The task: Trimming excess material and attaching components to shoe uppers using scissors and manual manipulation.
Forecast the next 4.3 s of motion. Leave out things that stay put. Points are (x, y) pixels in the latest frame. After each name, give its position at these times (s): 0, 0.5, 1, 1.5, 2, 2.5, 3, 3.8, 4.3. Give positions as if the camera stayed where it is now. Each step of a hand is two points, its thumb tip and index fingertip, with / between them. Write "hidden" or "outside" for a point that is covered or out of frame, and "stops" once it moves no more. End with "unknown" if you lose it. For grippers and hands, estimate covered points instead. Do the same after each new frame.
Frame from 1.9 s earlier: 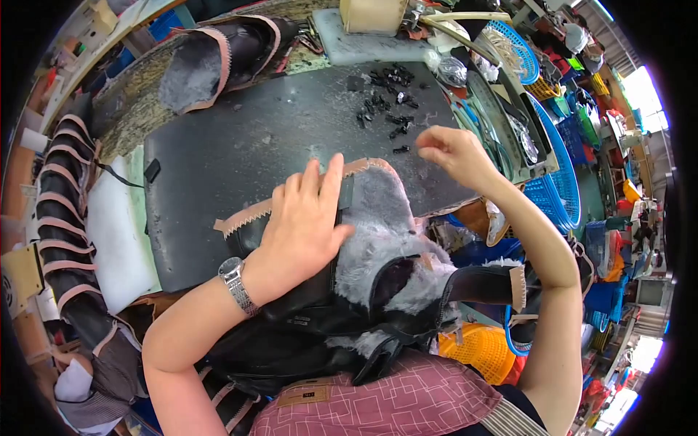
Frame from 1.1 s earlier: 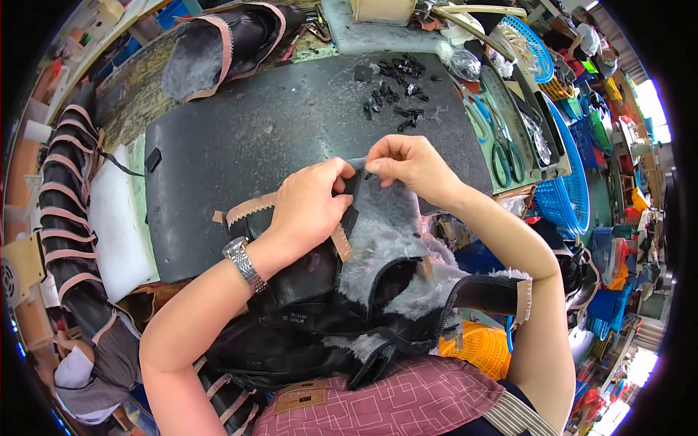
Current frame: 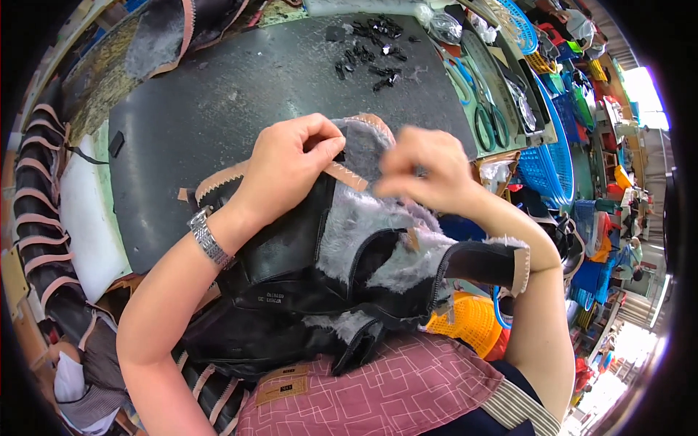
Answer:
black fur-lined boot upper: (325, 223) (326, 231) (297, 227) (257, 237) (263, 240) (263, 244) (262, 247) (257, 245) (268, 246)
left hand: (338, 146)/(337, 141) (352, 167)/(349, 160) (295, 129)/(299, 126) (248, 142)/(260, 144) (248, 148)/(258, 153) (251, 156)/(261, 160) (259, 164)/(261, 176) (246, 155)/(255, 167) (270, 168)/(273, 176)
right hand: (374, 194)/(384, 169) (415, 235)/(406, 218) (367, 183)/(361, 174) (300, 192)/(257, 77) (295, 187)/(255, 89) (297, 198)/(250, 92) (294, 183)/(257, 80) (311, 243)/(284, 223) (306, 210)/(285, 195)

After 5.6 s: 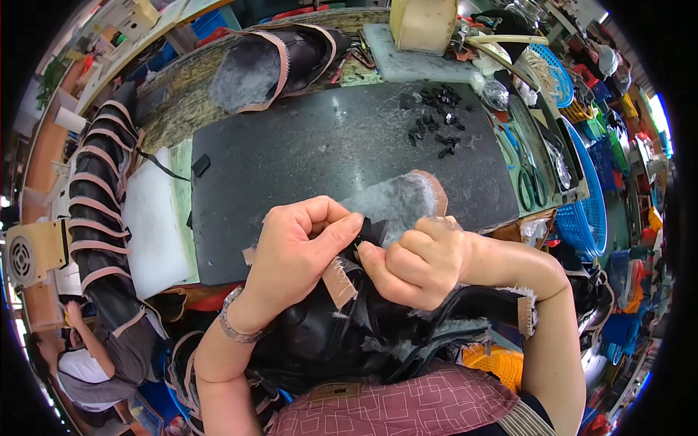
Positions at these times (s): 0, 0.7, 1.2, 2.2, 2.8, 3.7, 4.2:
left hand: (355, 217)/(351, 233) (359, 217)/(357, 233) (361, 223)/(355, 237) (358, 226)/(341, 249) (360, 221)/(352, 244) stops
right hand: (384, 257)/(374, 249) (385, 263)/(380, 256) (388, 277)/(380, 272) (382, 259)/(377, 251) (384, 266)/(380, 261) (383, 263)/(374, 254) (388, 275)/(380, 268)

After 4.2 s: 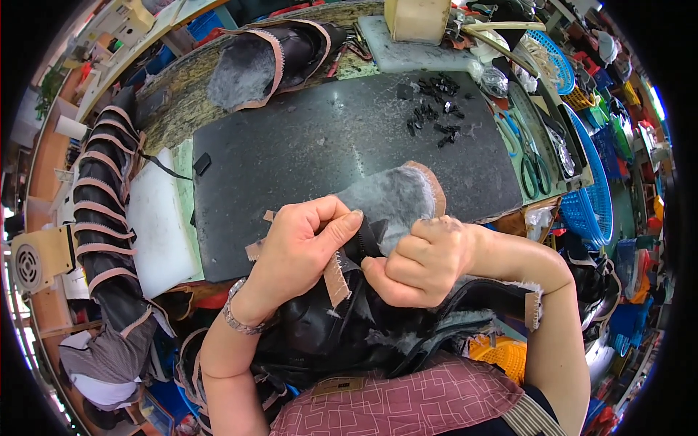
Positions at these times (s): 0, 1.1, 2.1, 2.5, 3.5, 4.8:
black fur-lined boot upper: (353, 283) (354, 288) (354, 285) (358, 288) (353, 285) (302, 184)
small black zipper slider: hidden (361, 249) (359, 238) (359, 237) (358, 236) (387, 135)
left hand: (358, 216)/(349, 236) (359, 221)/(343, 245) (357, 217)/(345, 237) (359, 217)/(349, 238) (354, 215)/(347, 234) (240, 223)/(241, 187)
right hand: (389, 266)/(380, 258) (391, 261)/(379, 253) (385, 242)/(374, 245) (394, 270)/(383, 263) (384, 240)/(372, 239) (378, 159)/(380, 106)

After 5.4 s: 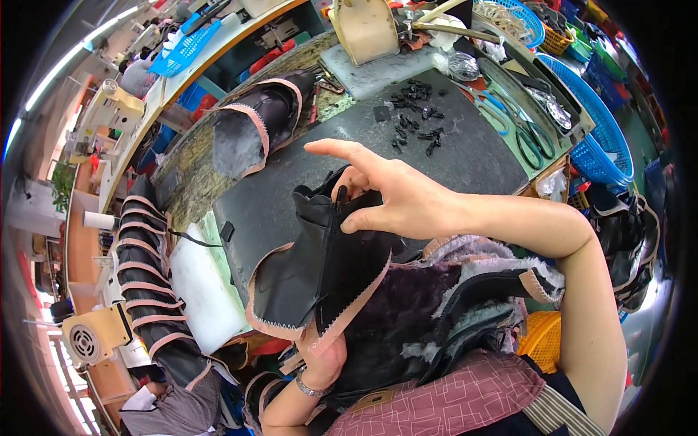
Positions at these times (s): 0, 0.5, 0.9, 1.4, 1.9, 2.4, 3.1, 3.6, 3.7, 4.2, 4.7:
black fur-lined boot upper: (322, 262) (336, 252) (340, 285) (340, 266) (309, 264) (352, 276) (366, 285) (370, 292) (371, 292) (366, 289) (366, 289)
small black zipper slider: (341, 196) (344, 176) (341, 212) (338, 185) hidden hidden hidden hidden hidden hidden hidden
left hand: (308, 318)/(302, 294) (338, 378)/(333, 381) (339, 243)/(318, 196) (312, 231)/(262, 172) (293, 182)/(298, 170) (352, 190)/(358, 168) (365, 225)/(367, 231) (354, 228)/(357, 238) stops
right hand: (351, 225)/(311, 144) (361, 203)/(304, 122) (361, 235)/(306, 164) (348, 212)/(328, 172) (383, 279)/(371, 268) (373, 238)/(370, 225) (380, 256)/(382, 249) (375, 250)/(372, 248) (376, 249)/(383, 249) (386, 269)/(385, 272) (385, 273)/(385, 274)

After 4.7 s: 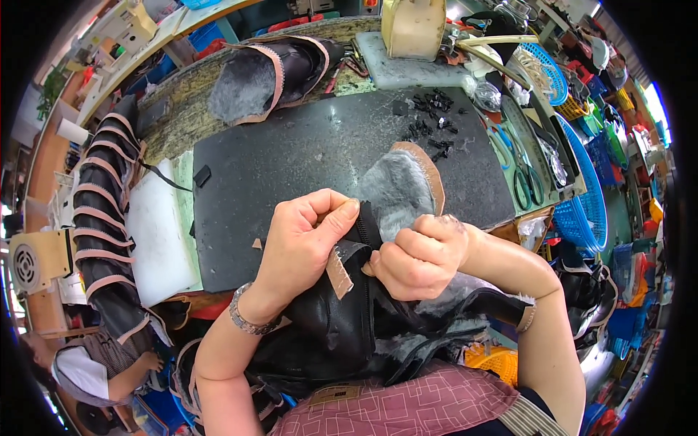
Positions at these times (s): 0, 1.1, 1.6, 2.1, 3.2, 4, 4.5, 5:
black fur-lined boot upper: (354, 272) (355, 274) (359, 275) (302, 199) (312, 249) (396, 193) (376, 257) (384, 257)
green-handled scissors: (523, 177) (523, 177) (523, 177) (523, 177) (523, 177) (542, 160) (489, 214) (474, 230)
left hand: (355, 205)/(356, 221) (360, 224)/(357, 241) (366, 221)/(361, 241) (216, 174)/(225, 159) (271, 299)/(232, 256) (427, 78)/(427, 92) (401, 215)/(401, 205) (409, 217)/(403, 211)
right hand: (375, 261)/(379, 261) (384, 262)/(382, 261) (389, 267)/(386, 264) (379, 212)/(385, 185) (356, 215)/(352, 128) (539, 169)/(533, 170) (507, 236)/(509, 196) (491, 265)/(504, 231)

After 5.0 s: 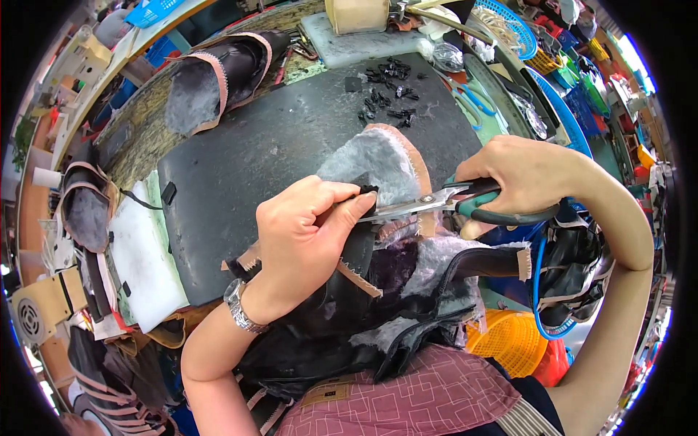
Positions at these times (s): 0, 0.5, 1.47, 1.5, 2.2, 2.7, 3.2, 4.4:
black fur-lined boot upper: (349, 245) (345, 247) (137, 124) (151, 119) (199, 97) stops
black fur-lined boot upper: (398, 278) (398, 278) (398, 278) (398, 278) (355, 293) (312, 265) (345, 239) (342, 254)
green-handled scissors: (447, 201) (445, 200) (491, 115) (486, 115) (490, 126) stops
small black zipper slider: hidden hidden hidden hidden hidden hidden (401, 126) (365, 184)
left hand: (365, 199)/(358, 193) (361, 189)/(352, 184) (138, 101)/(138, 98) (150, 90)/(150, 90) (267, 306)/(307, 276) (266, 270)/(265, 246) (363, 231)/(360, 205) (354, 199)/(350, 194)
right hand: (470, 237)/(482, 196) (458, 239)/(496, 196) (493, 127)/(511, 128) (490, 126)/(506, 123) (475, 280)/(480, 261) (358, 280)/(340, 271) (406, 134)/(417, 124) (373, 190)/(350, 118)

